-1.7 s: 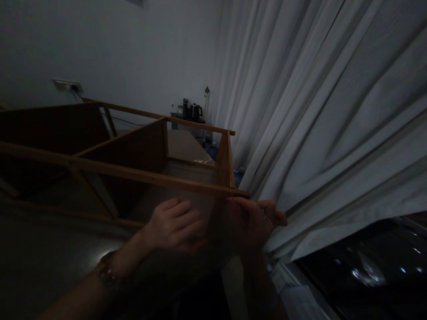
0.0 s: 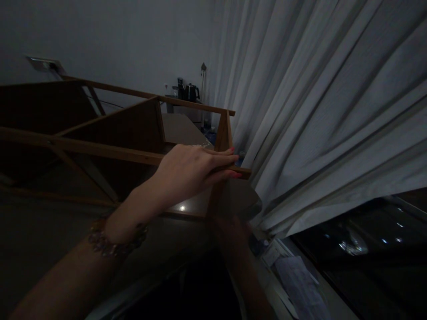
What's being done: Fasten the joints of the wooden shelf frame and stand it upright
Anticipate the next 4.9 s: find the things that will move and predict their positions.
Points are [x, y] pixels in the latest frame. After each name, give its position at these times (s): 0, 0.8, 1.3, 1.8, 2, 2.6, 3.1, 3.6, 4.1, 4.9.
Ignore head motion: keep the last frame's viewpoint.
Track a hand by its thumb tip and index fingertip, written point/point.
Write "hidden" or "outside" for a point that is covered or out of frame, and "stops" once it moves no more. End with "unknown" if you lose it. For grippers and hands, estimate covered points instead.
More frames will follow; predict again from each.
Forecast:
wooden shelf frame: [120, 147] [124, 146] [141, 142] [150, 142] [150, 142] [144, 143] [141, 144] stops
right hand: [215, 225]/[212, 223] [213, 223]/[215, 217] [211, 222]/[213, 220] [211, 226]/[213, 219] [211, 225]/[213, 219] [226, 222]/[230, 211] [217, 228]/[223, 225] [211, 220]/[216, 218] stops

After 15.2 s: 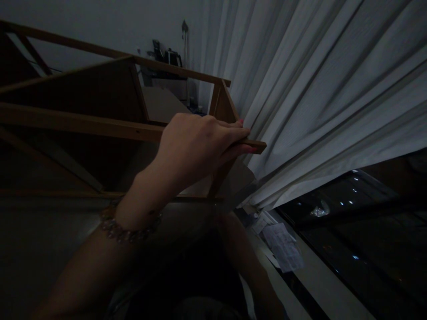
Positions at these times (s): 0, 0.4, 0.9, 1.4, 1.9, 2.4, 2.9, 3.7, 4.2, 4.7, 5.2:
wooden shelf frame: [108, 119] [107, 119] [104, 119] [100, 118] [97, 118] [99, 117] stops
right hand: [220, 225]/[210, 221] [220, 224]/[211, 221] [221, 224]/[211, 219] [220, 227]/[207, 218] [222, 224]/[208, 218] [216, 220]/[213, 218] [220, 220]/[215, 216] [218, 219]/[218, 214] [219, 217]/[212, 220] [211, 221]/[205, 216] [212, 220]/[204, 210]

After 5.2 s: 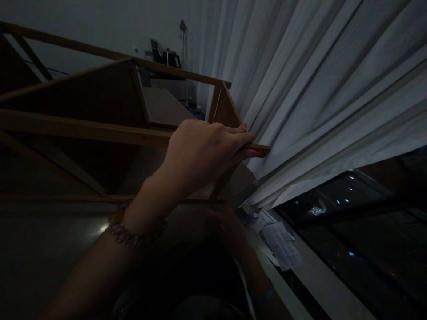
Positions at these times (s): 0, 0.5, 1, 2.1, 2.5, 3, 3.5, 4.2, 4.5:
right hand: [215, 221]/[206, 212] [218, 223]/[213, 220] [219, 218]/[220, 225] [214, 225]/[207, 212] [216, 218]/[212, 214] [221, 221]/[220, 214] [219, 216]/[220, 223] [220, 218]/[215, 214] [216, 222]/[210, 216]

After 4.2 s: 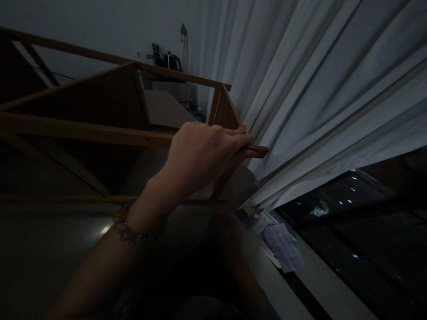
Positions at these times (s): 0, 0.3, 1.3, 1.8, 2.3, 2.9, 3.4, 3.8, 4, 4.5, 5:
right hand: [221, 218]/[215, 214] [217, 223]/[210, 216] [223, 216]/[217, 213] [219, 220]/[209, 215] [217, 221]/[211, 220] [223, 220]/[222, 220] [218, 216]/[218, 222] [217, 218]/[212, 219] [214, 221]/[211, 215] [214, 219]/[210, 212] [221, 220]/[215, 216]

